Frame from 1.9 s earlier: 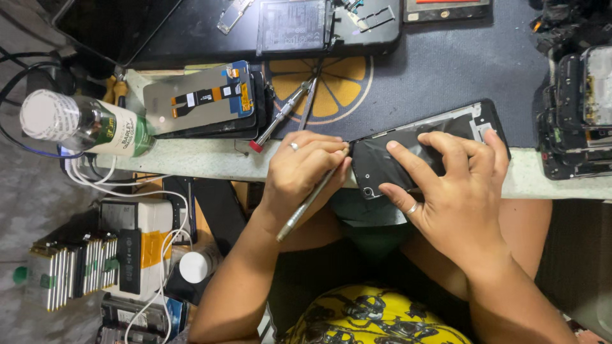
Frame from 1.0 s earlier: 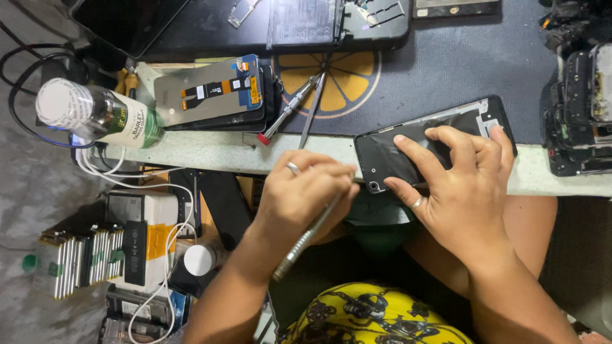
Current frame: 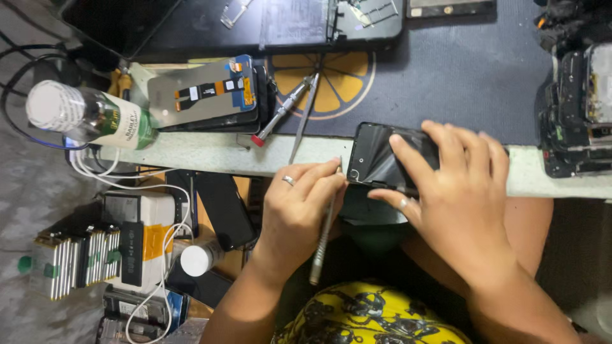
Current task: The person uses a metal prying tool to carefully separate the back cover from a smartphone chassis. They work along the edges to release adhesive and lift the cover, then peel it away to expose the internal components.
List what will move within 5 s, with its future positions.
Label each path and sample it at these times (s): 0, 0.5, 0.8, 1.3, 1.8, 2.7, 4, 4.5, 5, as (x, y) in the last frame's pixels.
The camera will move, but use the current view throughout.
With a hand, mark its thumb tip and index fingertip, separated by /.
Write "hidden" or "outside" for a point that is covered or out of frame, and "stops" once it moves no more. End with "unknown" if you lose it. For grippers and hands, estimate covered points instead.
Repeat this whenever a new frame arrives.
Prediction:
black smartphone chassis: (426, 164) (424, 170) (423, 170) (425, 171) (425, 170) (426, 171) (428, 170) (433, 167) (439, 160)
metal prying tool: (327, 225) (335, 214) (344, 213) (331, 205) (344, 207) (344, 206) (325, 170) (323, 174) (314, 181)
left hand: (339, 185)/(338, 177) (354, 169)/(349, 163) (357, 167)/(353, 161) (353, 162)/(350, 160) (358, 162)/(356, 154) (356, 161)/(354, 155) (359, 138)/(351, 135) (359, 137)/(354, 131) (347, 139)/(340, 135)
right hand: (378, 195)/(400, 141) (387, 197)/(403, 147) (389, 199)/(402, 149) (388, 195)/(402, 143) (388, 197)/(403, 145) (391, 197)/(403, 145) (394, 199)/(405, 148) (396, 199)/(407, 147) (411, 198)/(412, 142)

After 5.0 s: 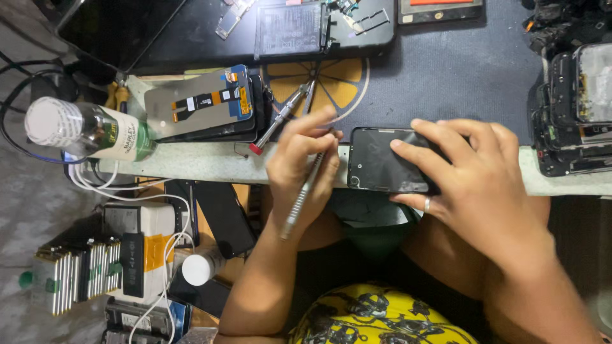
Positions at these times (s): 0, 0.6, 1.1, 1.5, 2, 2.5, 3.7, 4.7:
black smartphone chassis: (427, 161) (427, 142) (433, 136) (432, 134) (430, 134) (430, 136) (429, 138) (433, 142)
metal prying tool: (307, 186) (315, 203) (305, 218) (309, 195) (324, 201) (313, 209) (324, 194) (317, 197)
left hand: (337, 144)/(330, 141) (331, 155)/(339, 135) (343, 183)/(340, 166) (340, 165)/(337, 151) (352, 166)/(346, 158) (344, 180)/(339, 175) (349, 156)/(342, 153) (351, 165)/(343, 163)
right hand: (402, 199)/(400, 144) (398, 186)/(402, 134) (367, 189)/(362, 144) (369, 184)/(362, 156) (370, 185)/(361, 156) (371, 185)/(365, 151) (365, 190)/(359, 147) (377, 206)/(366, 170)

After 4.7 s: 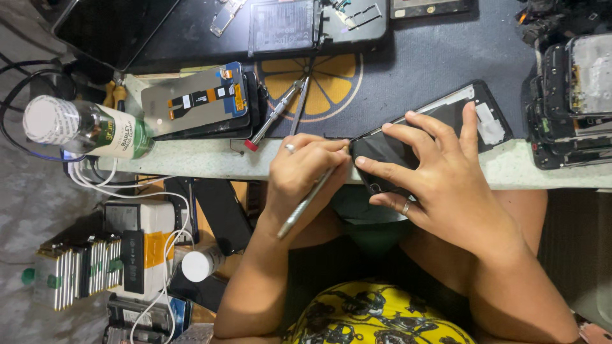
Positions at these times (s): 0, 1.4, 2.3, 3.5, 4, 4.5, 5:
black smartphone chassis: (430, 137) (413, 152) (410, 155) stops
metal prying tool: (313, 193) (350, 206) (391, 169) (391, 158) (396, 153) (400, 156) (402, 155)
left hand: (347, 160)/(339, 158) (367, 178)/(369, 167) (412, 145)/(416, 132) (423, 129)/(420, 120) (421, 130)/(423, 119) (427, 133)/(432, 117) (426, 134)/(433, 116)
right hand: (375, 202)/(362, 166) (399, 165)/(413, 129) (407, 165)/(434, 134) (405, 168)/(437, 142) (405, 168)/(435, 131) (407, 167)/(433, 128) (407, 169)/(432, 127)

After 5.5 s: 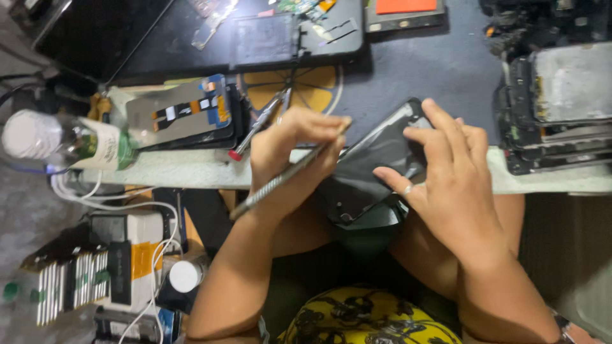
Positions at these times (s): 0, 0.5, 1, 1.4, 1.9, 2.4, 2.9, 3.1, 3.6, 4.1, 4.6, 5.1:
metal prying tool: (290, 172) (282, 235) (272, 241) (284, 242) (280, 242) (285, 247) (309, 223) (286, 247) (285, 242) (295, 250) (302, 246) (289, 254)
left hand: (342, 139)/(331, 134) (312, 209)/(306, 208) (309, 208)/(297, 207) (318, 205)/(305, 203) (309, 209)/(300, 209) (313, 204)/(309, 201) (330, 194)/(330, 185) (311, 208)/(306, 205) (312, 208)/(304, 208) (317, 209)/(313, 203) (318, 210)/(316, 199) (311, 211)/(306, 206)
right hand: (383, 174)/(411, 135) (383, 171)/(399, 118) (384, 176)/(387, 126) (383, 175)/(380, 135) stops

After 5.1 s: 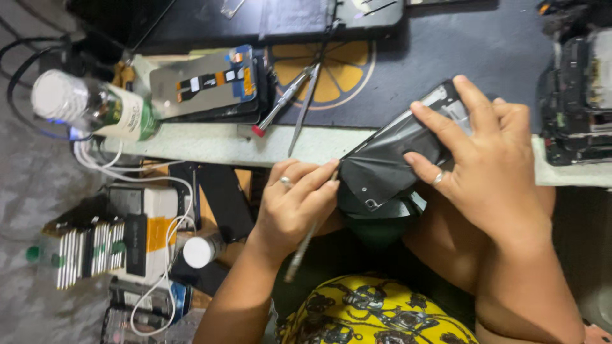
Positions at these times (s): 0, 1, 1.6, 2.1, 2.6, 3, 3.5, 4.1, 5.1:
metal prying tool: (312, 229) (309, 223) (319, 215) (314, 196) (336, 195) (345, 187) (364, 174) (390, 175) (377, 147)
left hand: (336, 188)/(333, 181) (336, 185)/(330, 181) (343, 181)/(342, 169) (347, 162)/(339, 163) (357, 172)/(358, 156) (367, 161)/(368, 148) (387, 147)/(388, 134) (405, 137)/(406, 125) (409, 116)/(404, 113)
right hand: (411, 158)/(417, 110) (413, 158)/(419, 111) (412, 158)/(418, 107) (412, 155)/(420, 105) (411, 156)/(419, 106) (412, 156)/(422, 105) (410, 155)/(434, 97) (417, 172)/(427, 111) (416, 172)/(428, 111)

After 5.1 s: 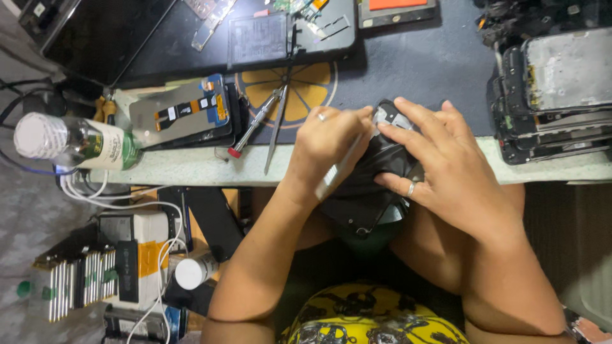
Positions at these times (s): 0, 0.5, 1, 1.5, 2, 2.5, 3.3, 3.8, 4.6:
black smartphone chassis: (377, 167) (377, 168) (377, 168) (375, 169) (386, 181) (388, 166) (385, 177) (390, 178) (397, 173)
metal prying tool: (342, 161) (347, 162) (354, 169) (359, 159) (333, 169) (319, 192) (346, 191) (314, 183) (294, 161)
left hand: (369, 130)/(362, 128) (371, 129)/(364, 124) (372, 133)/(367, 133) (375, 135)/(374, 125) (364, 121)/(360, 116) (328, 164)/(332, 149) (354, 156)/(353, 139) (336, 150)/(332, 147) (332, 141)/(323, 137)
right hand: (381, 181)/(384, 124) (382, 181)/(385, 124) (382, 184)/(385, 125) (380, 186)/(385, 127) (392, 182)/(384, 135) (381, 181)/(378, 127) (379, 160)/(374, 136) (388, 170)/(373, 146) (376, 150)/(373, 130)

